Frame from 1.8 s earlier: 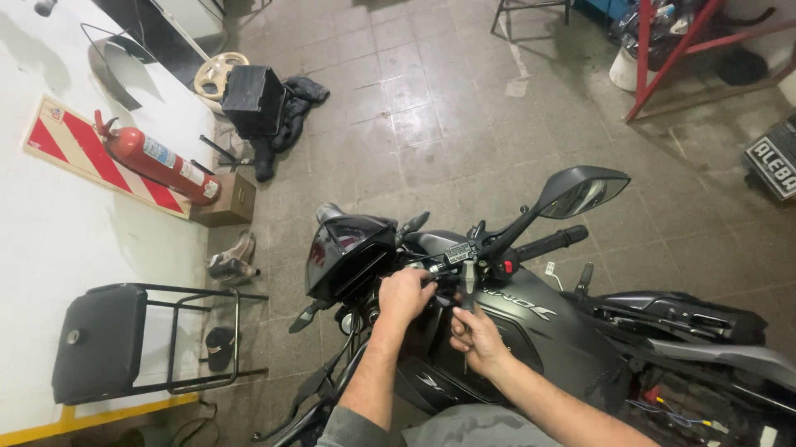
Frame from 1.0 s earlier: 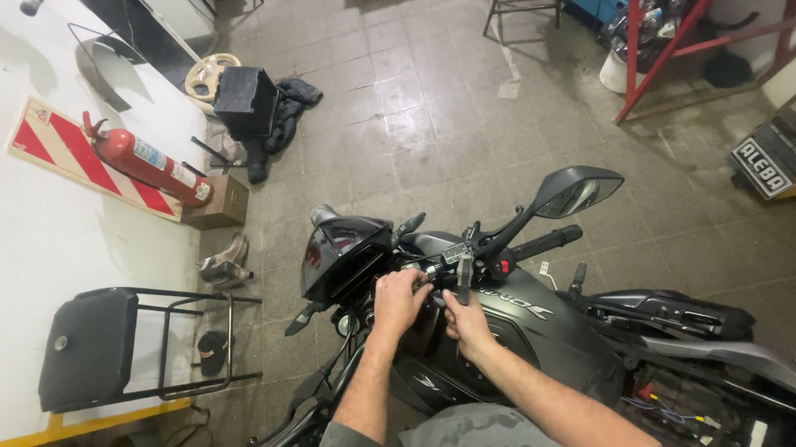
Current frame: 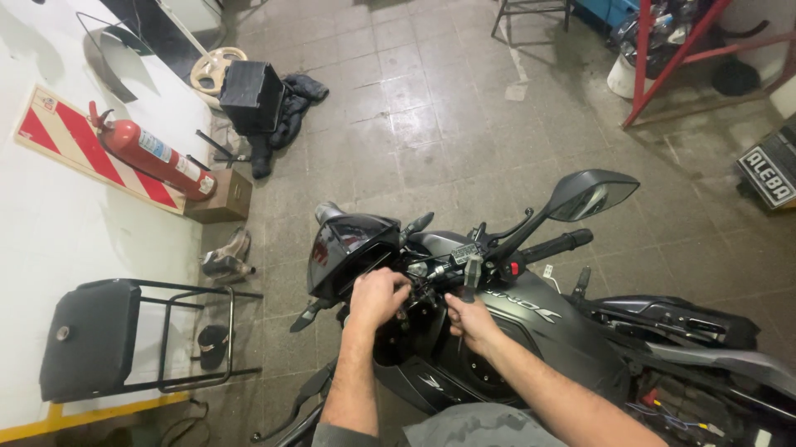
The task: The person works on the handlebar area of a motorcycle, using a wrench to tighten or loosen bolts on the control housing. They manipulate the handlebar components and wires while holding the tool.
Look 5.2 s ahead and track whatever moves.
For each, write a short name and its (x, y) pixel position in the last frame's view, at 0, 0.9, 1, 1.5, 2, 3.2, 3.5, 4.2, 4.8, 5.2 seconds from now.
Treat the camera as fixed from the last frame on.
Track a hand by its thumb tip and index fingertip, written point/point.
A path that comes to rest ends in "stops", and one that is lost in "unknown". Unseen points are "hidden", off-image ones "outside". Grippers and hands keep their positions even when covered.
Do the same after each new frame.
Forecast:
left hand: (408, 289)/(407, 285) (415, 282)/(411, 268) (413, 276)/(407, 276) (423, 276)/(416, 278) (426, 279)/(411, 286) (425, 277)/(412, 286) (421, 283)/(417, 290) stops

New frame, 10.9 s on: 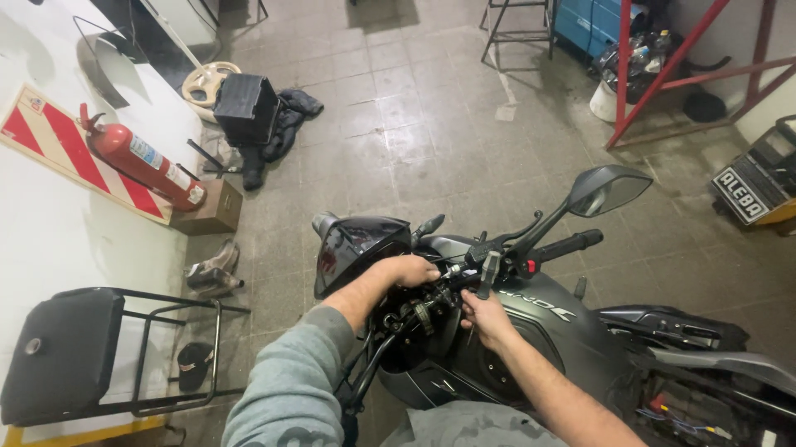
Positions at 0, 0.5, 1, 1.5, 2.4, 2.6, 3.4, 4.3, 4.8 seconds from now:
left hand: (438, 280)/(439, 278) (440, 273)/(433, 275) (439, 277)/(436, 279) (436, 283)/(436, 277) (443, 277)/(432, 278) (439, 276)/(427, 285) (441, 276)/(425, 283) (439, 274)/(422, 280) (436, 280)/(439, 282)

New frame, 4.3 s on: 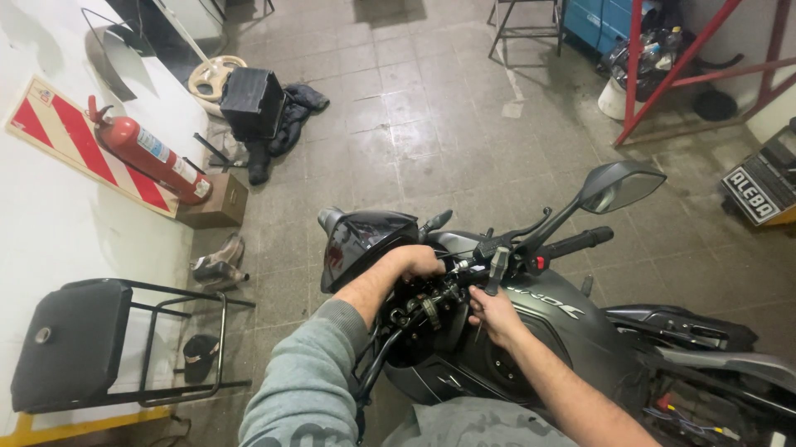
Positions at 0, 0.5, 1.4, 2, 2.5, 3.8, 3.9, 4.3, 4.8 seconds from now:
left hand: (445, 269)/(428, 275) (442, 276)/(445, 278) (443, 272)/(440, 277) stops

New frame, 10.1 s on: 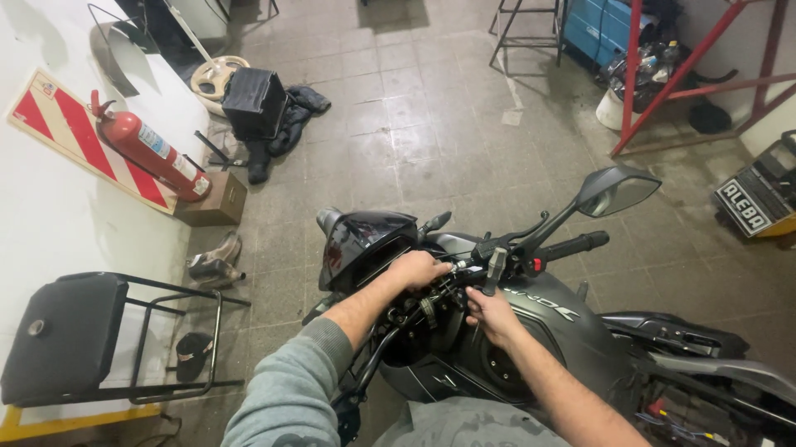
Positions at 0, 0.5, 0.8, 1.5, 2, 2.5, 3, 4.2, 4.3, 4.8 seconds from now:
left hand: (452, 269)/(430, 284) (441, 276)/(446, 269) (440, 278)/(447, 276) (440, 277)/(446, 266) (446, 268)/(443, 266) (449, 271)/(446, 270) (440, 263)/(443, 261) (458, 313)/(453, 313) (459, 317)/(452, 317) (449, 269)/(452, 263)

